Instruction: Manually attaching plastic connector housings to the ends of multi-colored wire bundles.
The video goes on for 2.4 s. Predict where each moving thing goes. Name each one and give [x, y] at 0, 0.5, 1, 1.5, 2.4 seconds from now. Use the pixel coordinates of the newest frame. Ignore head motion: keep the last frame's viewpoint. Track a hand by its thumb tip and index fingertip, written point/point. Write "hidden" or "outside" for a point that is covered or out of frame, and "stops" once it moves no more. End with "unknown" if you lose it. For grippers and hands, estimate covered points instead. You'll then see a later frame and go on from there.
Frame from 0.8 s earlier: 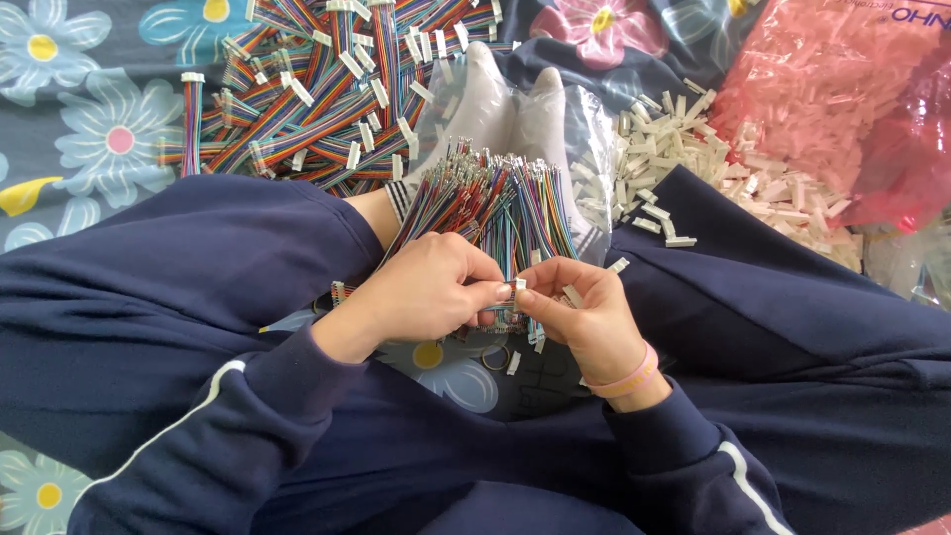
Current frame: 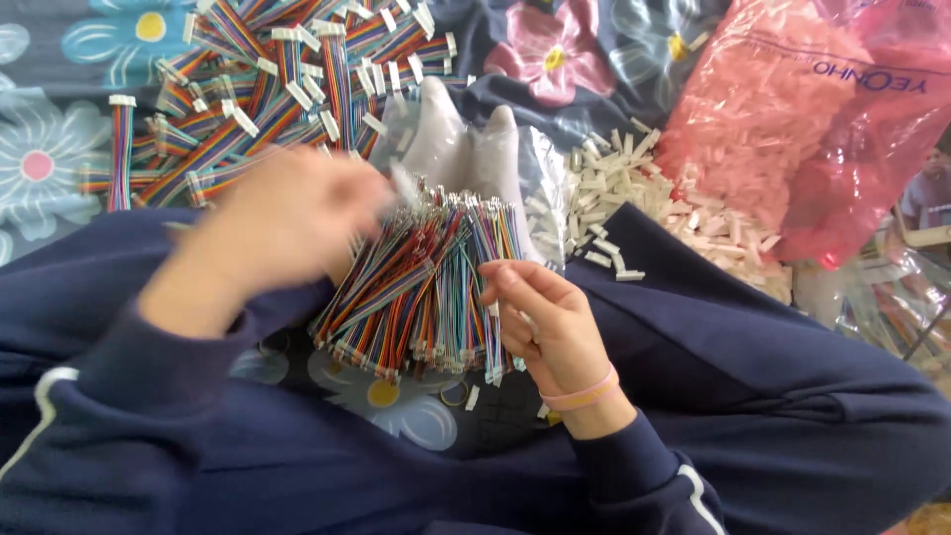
pink plastic bag of connector housings: [802, 122] [802, 122] [796, 73] [781, 62] [814, 88]
left hand: [374, 204]/[377, 211] [489, 235]/[525, 255] [530, 240]/[534, 284] stops
right hand: [509, 280]/[490, 269] [490, 259]/[469, 253] [786, 168]/[826, 118] [772, 160]/[773, 123] [950, 178]/[932, 137]

